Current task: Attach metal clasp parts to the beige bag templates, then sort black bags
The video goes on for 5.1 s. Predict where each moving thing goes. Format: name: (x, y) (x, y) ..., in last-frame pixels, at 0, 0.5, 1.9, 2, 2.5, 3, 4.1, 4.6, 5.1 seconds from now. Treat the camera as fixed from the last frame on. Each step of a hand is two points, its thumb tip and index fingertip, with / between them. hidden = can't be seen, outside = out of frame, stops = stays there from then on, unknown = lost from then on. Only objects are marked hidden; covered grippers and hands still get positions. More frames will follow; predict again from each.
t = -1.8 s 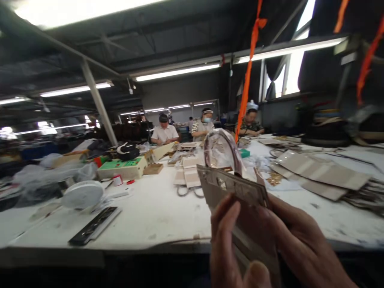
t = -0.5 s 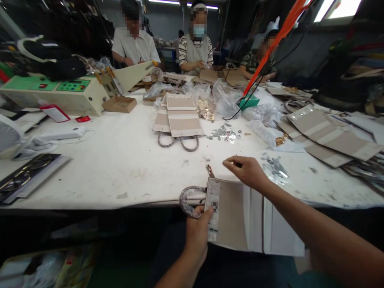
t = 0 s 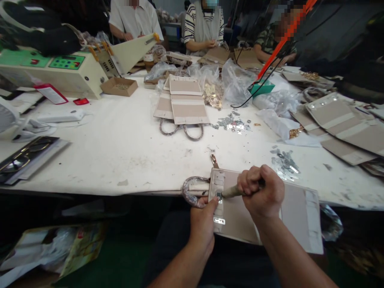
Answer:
beige bag template with handles: (267, 212) (265, 214) (270, 213) (267, 209) (245, 204) (263, 198) (265, 206) (267, 208) (262, 208)
small hand tool with dark tip: (239, 189) (221, 188) hidden hidden hidden hidden (297, 173) (296, 167) (297, 166)
left hand: (220, 197)/(216, 201) (219, 203)/(217, 203) (194, 207)/(184, 194) (192, 212)/(178, 191) (230, 216)/(216, 194) (223, 204)/(216, 180) (214, 185)/(219, 170) stops
right hand: (262, 168)/(255, 184) (212, 169)/(216, 191) (230, 186)/(226, 188) (229, 186)/(225, 190) (223, 193)/(218, 188) unknown

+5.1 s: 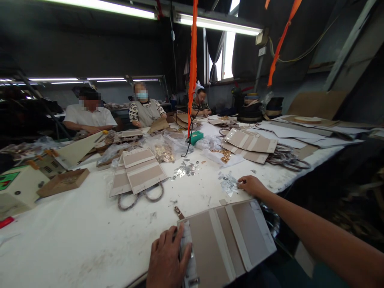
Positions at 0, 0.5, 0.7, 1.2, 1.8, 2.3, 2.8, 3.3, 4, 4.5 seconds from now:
beige bag template with handles: (228, 240) (225, 236) (229, 246) (230, 252) (226, 235) (228, 231) (236, 244) (228, 243) (224, 242) (223, 243)
small hand tool with dark tip: (236, 186) (232, 186) (231, 186) (194, 222) (192, 228) (192, 225) (202, 213) (189, 214) (179, 214) (182, 216)
small silver clasp backing plate: hidden hidden (223, 190) (185, 229) (183, 234) (183, 231) (189, 227) (187, 229) stops
left hand: (184, 244)/(183, 225) (192, 255)/(184, 231) (189, 250)/(184, 229) (191, 251)/(184, 229) (183, 250)/(180, 230) (181, 235)/(182, 240) (186, 227)/(182, 232) (185, 226)/(180, 232) (184, 229)/(179, 234) (184, 228)/(179, 235)
right hand: (239, 185)/(238, 184) (239, 184)/(239, 188) (226, 192)/(226, 194) (190, 228)/(187, 230) (189, 232)/(189, 232) (190, 231)/(190, 231) (191, 199)/(197, 210) (184, 196)/(191, 209) (170, 202)/(181, 212) (173, 206)/(184, 216)

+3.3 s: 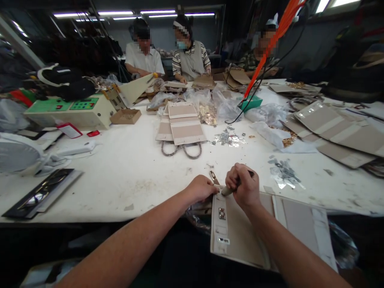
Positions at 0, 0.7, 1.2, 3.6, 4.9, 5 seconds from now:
beige bag template with handles: (270, 232) (276, 230) (277, 230) (352, 149) stops
beige bag template with handles: (186, 123) (186, 123) (186, 123) (186, 121) (185, 274) (195, 282)
small hand tool with dark tip: (235, 185) (224, 181) (229, 184) hidden hidden hidden
left hand: (219, 191)/(213, 194) (217, 192)/(212, 195) (217, 191)/(211, 196) (179, 126)/(175, 126) (170, 222)/(185, 217) (170, 247)/(188, 229)
right hand: (235, 164)/(237, 180) (218, 165)/(226, 179) (220, 170)/(229, 185) unknown

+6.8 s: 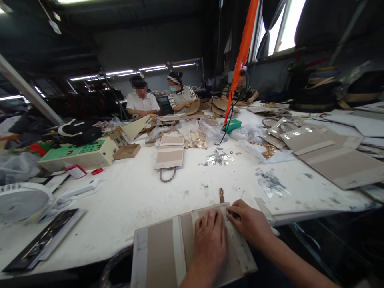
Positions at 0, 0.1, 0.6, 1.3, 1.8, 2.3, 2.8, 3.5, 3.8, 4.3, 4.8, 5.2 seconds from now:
beige bag template with handles: (187, 248) (186, 243) (189, 242) (188, 234) (189, 229) (187, 231) (184, 232) (188, 244) stops
small hand tool with dark tip: (235, 215) (233, 211) (234, 213) (259, 191) (283, 176) (279, 182) (275, 181) (281, 182) (239, 196) (267, 197) (280, 196) (232, 200)
small silver clasp backing plate: hidden hidden hidden hidden hidden hidden hidden (264, 182) (228, 205) (241, 186) (254, 180) (222, 207)
left hand: (221, 226)/(222, 211) (222, 225)/(222, 211) (222, 221)/(222, 207) (220, 219)/(220, 205) (219, 218)/(221, 204) (221, 224)/(221, 208) stops
right hand: (230, 214)/(226, 210) (229, 211)/(226, 207) (229, 212)/(228, 210) (254, 191)/(251, 188) (278, 178)/(279, 179) (277, 182)/(274, 184) (271, 184)/(269, 185) (269, 181)/(266, 180) (235, 201)/(231, 201) (246, 187)/(245, 186) (259, 184)/(258, 182) (227, 207)/(224, 206)

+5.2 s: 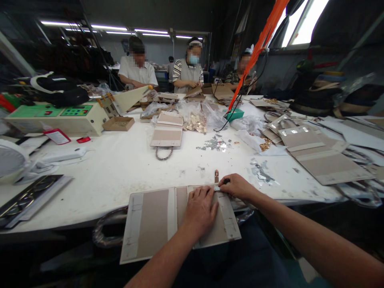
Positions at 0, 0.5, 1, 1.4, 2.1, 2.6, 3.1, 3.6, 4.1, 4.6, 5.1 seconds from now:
small hand tool with dark tip: (227, 182) (224, 183) (222, 184) (225, 183) (227, 183) (237, 171) (226, 178) (221, 179) (215, 176) (218, 177) (223, 175)
left hand: (216, 204)/(215, 189) (216, 204)/(214, 189) (216, 194)/(217, 188) (216, 191)/(217, 189) (216, 191)/(216, 189) (216, 189)/(218, 189) (217, 190)/(218, 188) (211, 185)/(207, 185) (211, 185)/(207, 185) (212, 184)/(208, 185) (209, 184)/(207, 180)
right hand: (222, 189)/(218, 187) (222, 187)/(217, 188) (220, 187)/(217, 188) (222, 190)/(219, 190) (224, 187)/(222, 187) (223, 171)/(224, 174) (230, 158)/(234, 170) (216, 163)/(223, 177) (204, 166)/(215, 179) (219, 160)/(224, 176) (216, 163)/(222, 177)

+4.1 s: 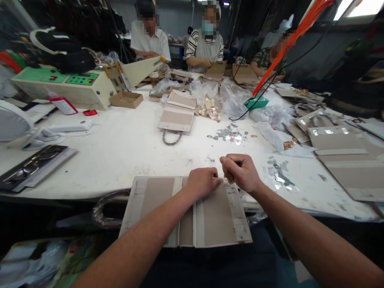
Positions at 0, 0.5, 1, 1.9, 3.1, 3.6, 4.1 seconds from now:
beige bag template with handles: (187, 211) (188, 209) (190, 213) (189, 210) (186, 193) hidden hidden
small hand tool with dark tip: (232, 172) (235, 175) (240, 172) (247, 199) (250, 147) (239, 141) (249, 138)
small silver clasp washer: hidden hidden hidden hidden hidden (234, 140) (242, 138)
left hand: (221, 179)/(216, 178) (222, 178)/(217, 178) (220, 178)/(217, 173) (227, 243)/(239, 211) (228, 215)/(233, 210) unknown
right hand: (220, 158)/(231, 176) (241, 154)/(243, 174) (234, 157)/(238, 173) (241, 199)/(237, 195) (247, 148)/(243, 145) (236, 142)/(235, 142) (243, 140)/(241, 141)

